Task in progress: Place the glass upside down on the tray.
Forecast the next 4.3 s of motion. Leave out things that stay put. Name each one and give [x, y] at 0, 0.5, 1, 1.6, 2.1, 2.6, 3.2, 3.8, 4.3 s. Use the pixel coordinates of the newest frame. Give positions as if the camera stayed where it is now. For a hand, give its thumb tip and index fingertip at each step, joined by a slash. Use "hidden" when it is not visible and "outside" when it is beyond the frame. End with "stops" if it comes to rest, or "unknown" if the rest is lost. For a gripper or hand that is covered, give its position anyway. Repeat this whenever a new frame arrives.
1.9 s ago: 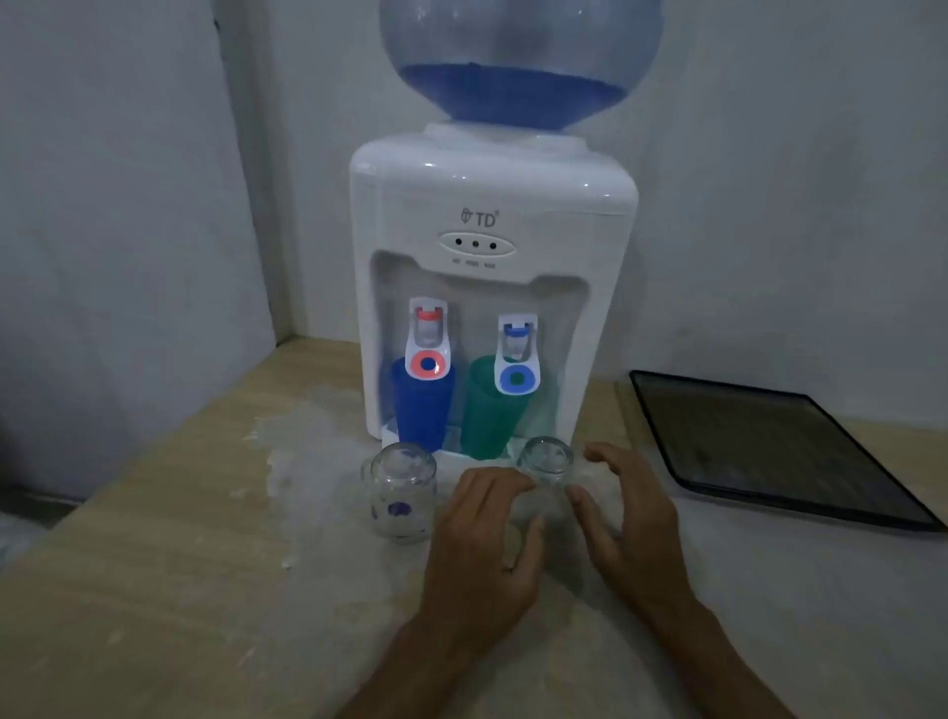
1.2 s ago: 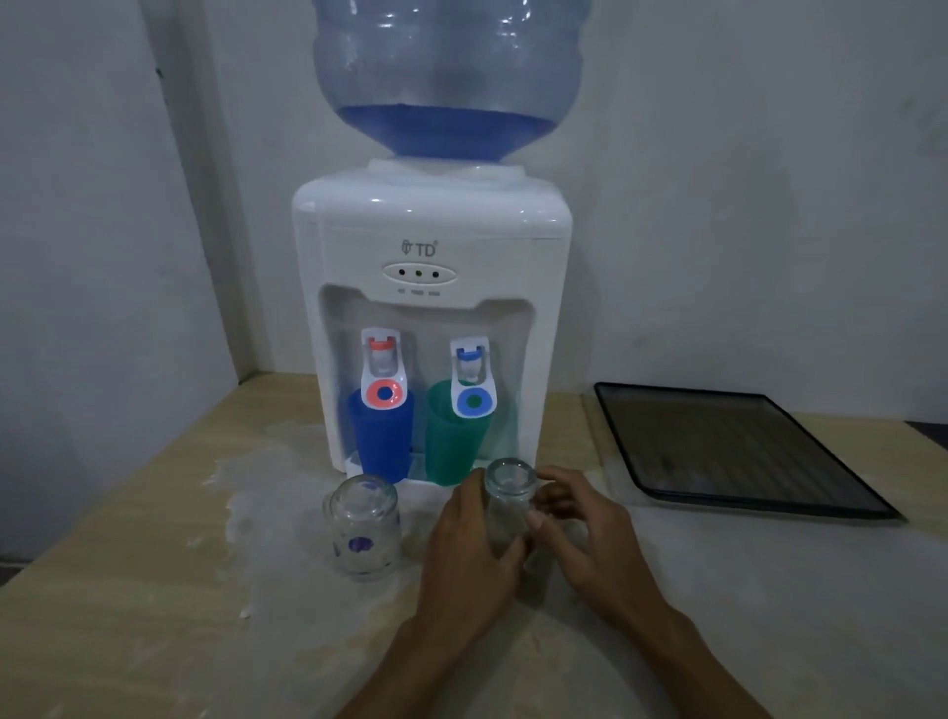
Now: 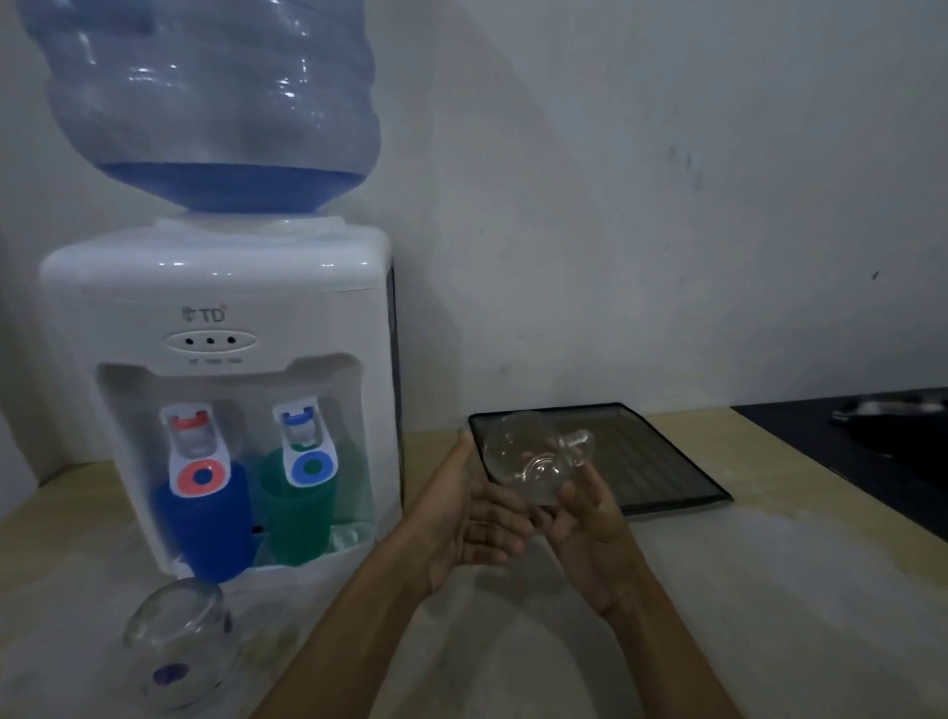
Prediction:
plain clear glass mug: [529, 455] [667, 444] [608, 416] [595, 413] [603, 410] stops
glass mug with purple print: [182, 643] [182, 643] [182, 643] [182, 643] [182, 643] [182, 643] [182, 643] [182, 643] [345, 588]
left hand: [475, 428]/[529, 514] [489, 485]/[494, 498] [482, 484]/[487, 489] [490, 479]/[493, 496] [492, 479]/[491, 494] [472, 491]/[468, 487] [289, 592]/[245, 550] [254, 588]/[196, 561] [303, 552]/[300, 522]
right hand: [552, 485]/[535, 439] [673, 446]/[679, 454] [596, 417]/[624, 396] [581, 422]/[584, 385] [582, 411]/[607, 365] [512, 468]/[520, 441] [394, 548]/[384, 531] [398, 560]/[397, 535] [337, 646]/[354, 547]

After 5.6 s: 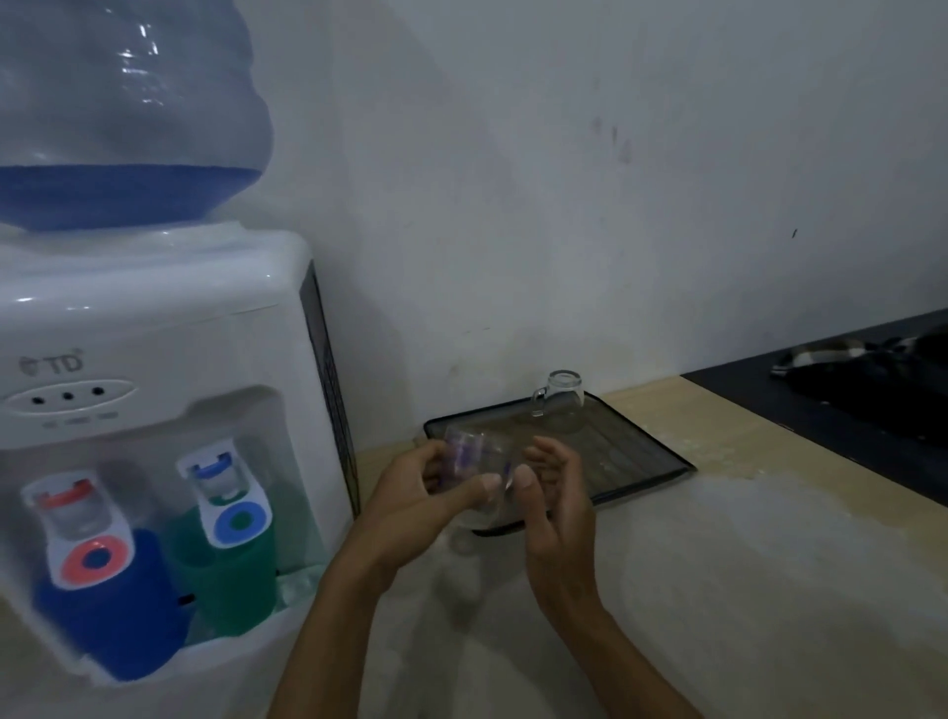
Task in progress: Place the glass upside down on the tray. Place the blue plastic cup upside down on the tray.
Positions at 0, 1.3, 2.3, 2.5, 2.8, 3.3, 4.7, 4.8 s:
glass mug with purple print: [477, 471] [622, 436] [584, 418] stops
left hand: [501, 476]/[477, 447] [457, 497]/[443, 490] [442, 486]/[437, 489] [442, 485]/[438, 492] [442, 487]/[438, 491] [442, 489]/[440, 494] [443, 589]/[430, 563] [452, 591]/[438, 563]
right hand: [524, 466]/[530, 441] [627, 444]/[658, 440] [590, 429]/[569, 396] [607, 431]/[581, 395] [607, 432]/[580, 393] [547, 443]/[552, 392] [575, 421]/[583, 377] [575, 431]/[582, 390]

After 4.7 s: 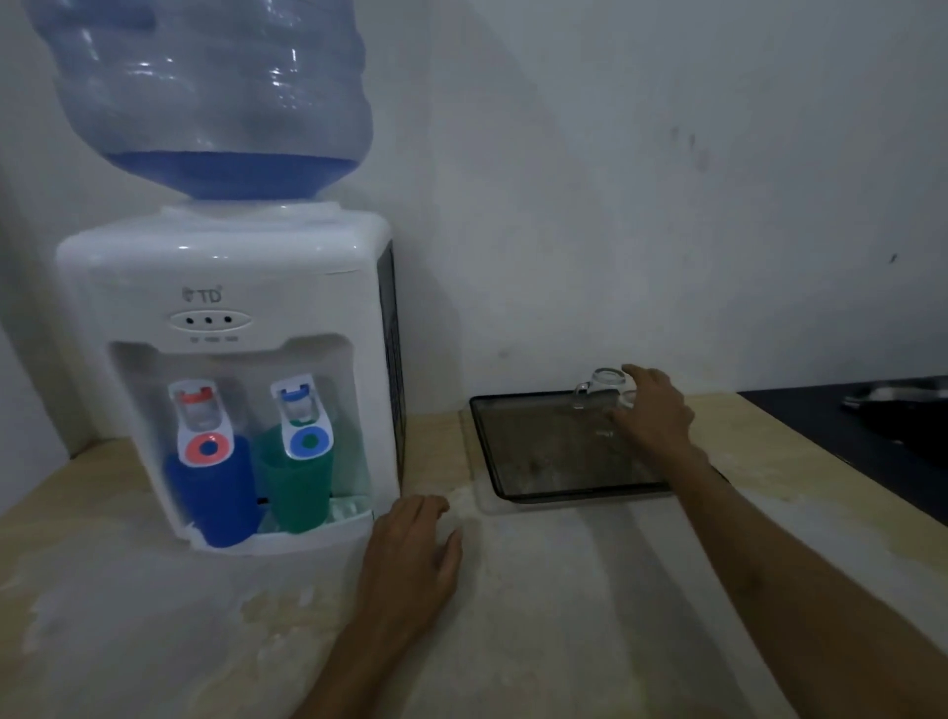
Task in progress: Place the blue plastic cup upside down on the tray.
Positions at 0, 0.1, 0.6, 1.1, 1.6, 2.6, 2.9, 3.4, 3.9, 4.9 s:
blue plastic cup: [216, 494] [216, 494] [216, 494] [216, 494] [216, 494] [216, 494] [222, 486] [200, 507] [174, 494] [461, 488]
left hand: [460, 532]/[452, 509] [468, 535]/[459, 511] [467, 531]/[457, 509] [466, 528]/[457, 508] [464, 525]/[456, 508] [229, 494]/[164, 493] [262, 495]/[174, 480] [256, 507]/[163, 518] [237, 487]/[138, 512] [470, 514]/[433, 482]
right hand: [608, 415]/[624, 375] [607, 424]/[622, 388] [613, 425]/[612, 393] [617, 424]/[614, 392] [615, 426]/[616, 392] [449, 514]/[449, 482] [457, 509]/[455, 481] [454, 511]/[452, 483] [460, 505]/[456, 477] [494, 472]/[496, 430]

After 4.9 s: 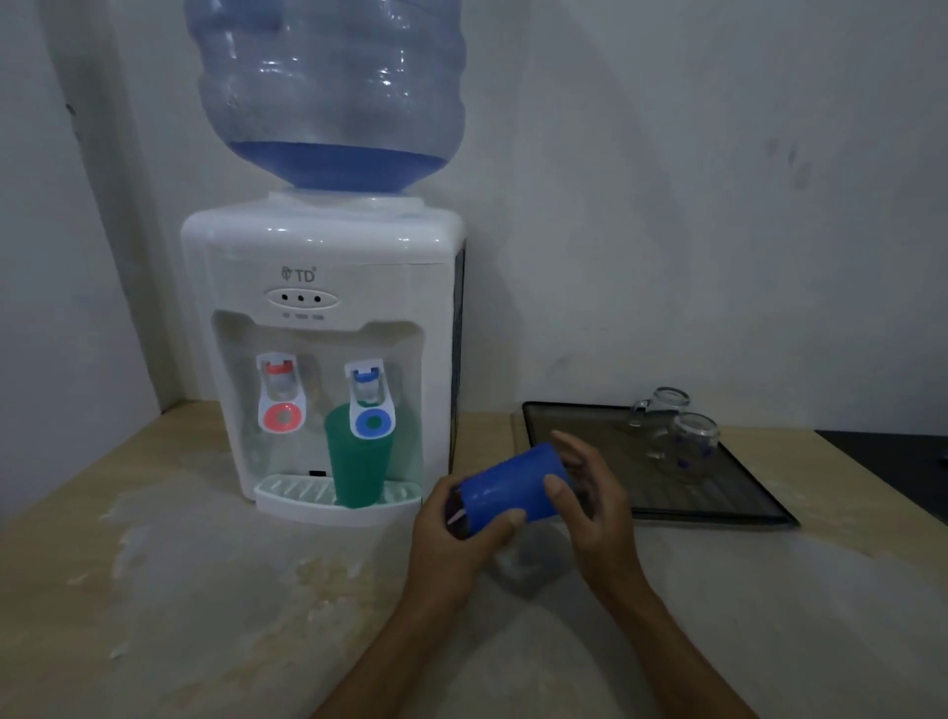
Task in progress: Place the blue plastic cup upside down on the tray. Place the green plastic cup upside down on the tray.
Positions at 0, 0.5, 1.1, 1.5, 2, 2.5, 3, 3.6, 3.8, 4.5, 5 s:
blue plastic cup: [512, 488] [492, 486] [503, 483] [542, 413] [570, 399] [564, 405] stops
left hand: [521, 514]/[485, 478] [481, 491]/[490, 476] [500, 479]/[482, 448] [558, 407]/[533, 383] [587, 399]/[563, 369] [576, 409]/[551, 380] [572, 404]/[548, 379] [575, 426]/[545, 389] [566, 412]/[527, 383] [506, 521]/[500, 487] [408, 476]/[350, 443]
right hand: [549, 476]/[553, 434] [521, 495]/[538, 447] [619, 461]/[593, 470] [654, 463]/[609, 471] [649, 462]/[607, 470] [641, 460]/[601, 469] [632, 461]/[598, 471] [627, 463]/[597, 470] [623, 461]/[596, 471] [517, 503]/[514, 500] [514, 512]/[509, 509]

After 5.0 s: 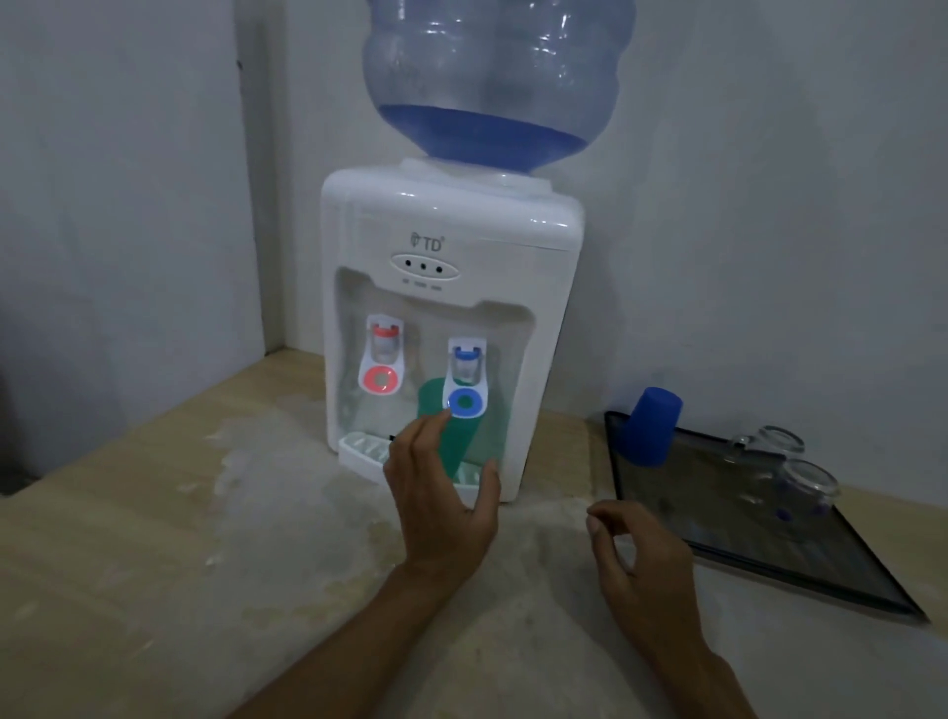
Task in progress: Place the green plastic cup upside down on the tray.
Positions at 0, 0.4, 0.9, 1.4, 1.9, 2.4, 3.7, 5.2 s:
green plastic cup: [447, 427] [456, 434] [455, 434] [455, 427] [461, 420] [464, 444] [469, 453] [493, 468]
left hand: [492, 463]/[444, 419] [481, 453]/[426, 413] [480, 461]/[432, 415] [485, 455]/[433, 411] [472, 437]/[431, 409] [489, 459]/[437, 440] [496, 467]/[445, 453] [524, 482]/[484, 473]
right hand: [593, 525]/[588, 521] [593, 527]/[585, 525] [591, 529]/[584, 525] [588, 530]/[580, 529] [585, 533]/[578, 533] [578, 535]/[573, 538] stops

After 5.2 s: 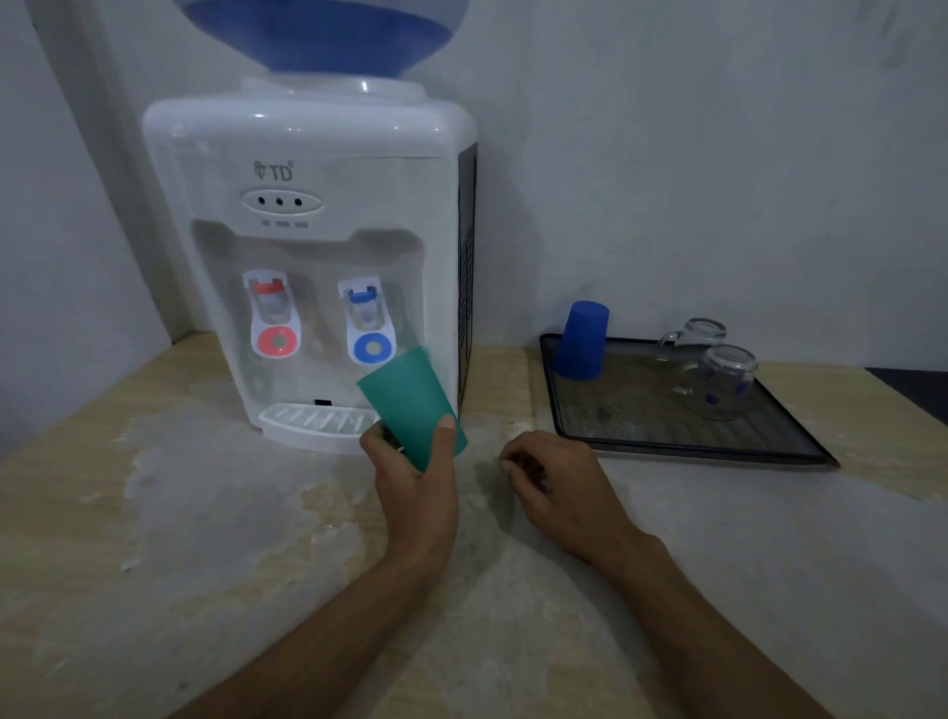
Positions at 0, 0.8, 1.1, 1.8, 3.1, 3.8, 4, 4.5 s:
green plastic cup: [413, 409] [422, 413] [466, 403] [505, 418] [613, 390] [594, 384] stops
left hand: [445, 417]/[405, 416] [473, 436]/[411, 416] [496, 440]/[438, 393] [510, 440]/[482, 409] [547, 468]/[534, 442] [545, 469]/[532, 448] stops
right hand: [507, 461]/[503, 463] [510, 459]/[504, 462] [536, 422]/[530, 402] [542, 427]/[576, 353] [597, 398]/[652, 376] [595, 414]/[607, 404] [596, 413]/[608, 405] [608, 411]/[621, 395]

